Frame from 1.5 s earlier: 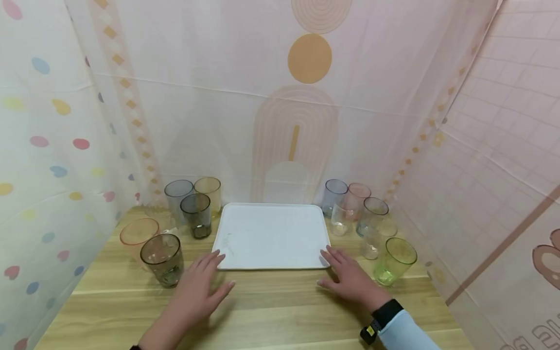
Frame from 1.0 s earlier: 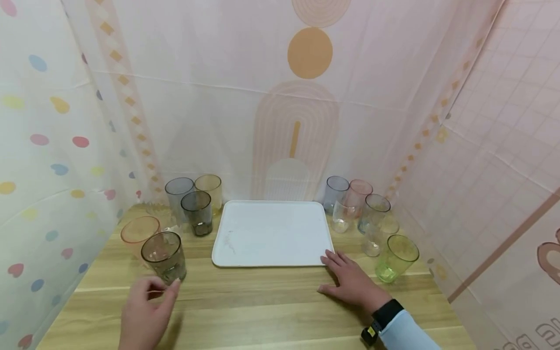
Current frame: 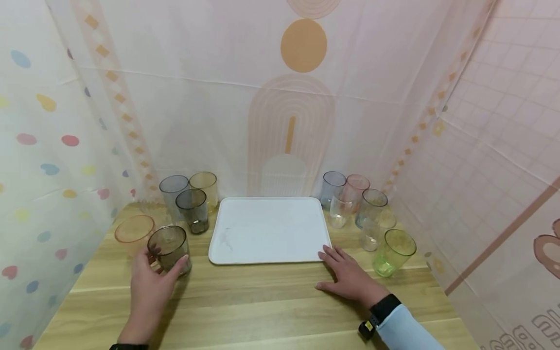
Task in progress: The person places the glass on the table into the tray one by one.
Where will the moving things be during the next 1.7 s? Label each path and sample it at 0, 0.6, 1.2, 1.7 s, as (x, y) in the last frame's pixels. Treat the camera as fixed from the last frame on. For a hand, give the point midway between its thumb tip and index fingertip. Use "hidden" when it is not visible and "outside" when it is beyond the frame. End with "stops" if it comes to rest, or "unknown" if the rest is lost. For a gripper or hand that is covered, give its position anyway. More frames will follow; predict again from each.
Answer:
smoky gray glass: (171, 250) (217, 224) (232, 198) (232, 189)
left hand: (162, 249) (204, 221) (218, 195) (217, 185)

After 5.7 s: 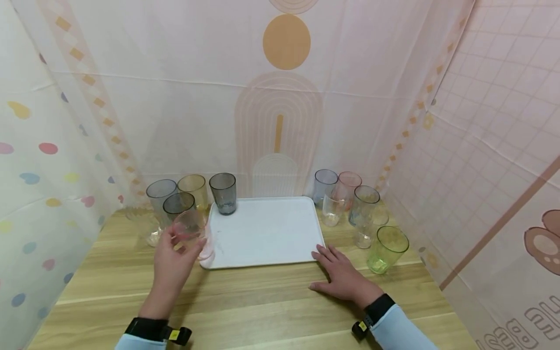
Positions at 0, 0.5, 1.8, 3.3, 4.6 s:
pink glass: (194, 234) (219, 217) (219, 212) stops
clear glass: (147, 226) (147, 226) (147, 226) (147, 226) (153, 238)
left hand: (183, 231) (206, 215) (206, 209) (125, 223) (145, 234)

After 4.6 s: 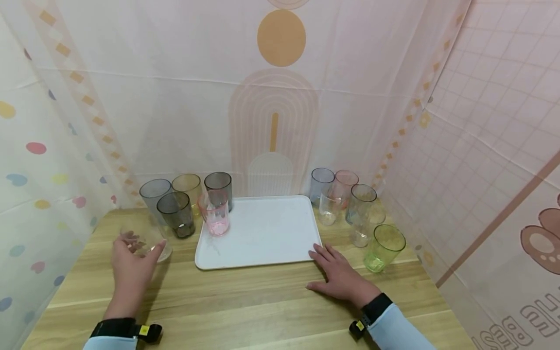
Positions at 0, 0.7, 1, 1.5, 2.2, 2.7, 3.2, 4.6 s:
clear glass: (147, 239) (199, 236) (208, 236) stops
green glass: (383, 248) (383, 248) (383, 248) (383, 248) (383, 248) (383, 248) (383, 248) (369, 249)
left hand: (139, 235) (188, 236) (196, 235) (199, 235) (196, 241) (194, 253) stops

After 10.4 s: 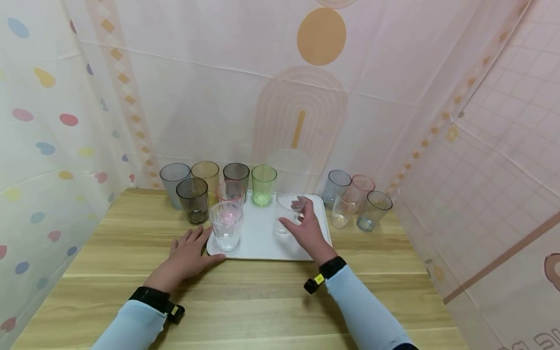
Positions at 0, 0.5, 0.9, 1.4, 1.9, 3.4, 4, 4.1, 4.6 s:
clear glass: (288, 213) (262, 204) stops
light blue glass: (374, 211) (374, 211) (374, 211) (374, 211) (374, 211) (374, 210) (374, 212) (375, 213) (366, 228)
right hand: (276, 206) (252, 199) (249, 200) (249, 202) (263, 205) (364, 207) (363, 206) (364, 207) (354, 221)

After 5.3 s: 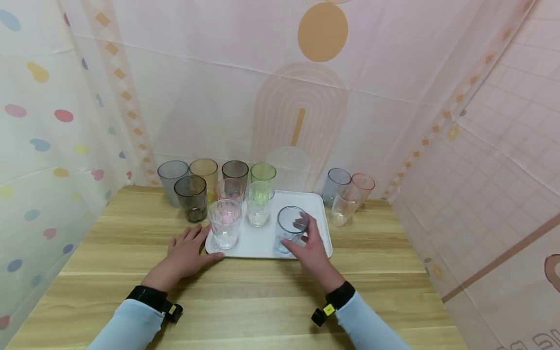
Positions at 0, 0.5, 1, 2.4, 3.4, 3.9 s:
light blue glass: (291, 229) (260, 224) stops
clear glass: (345, 205) (345, 205) (345, 205) (345, 205) (344, 206) (316, 203)
right hand: (279, 224) (248, 220) (246, 223) (336, 211) (329, 201) (304, 199)

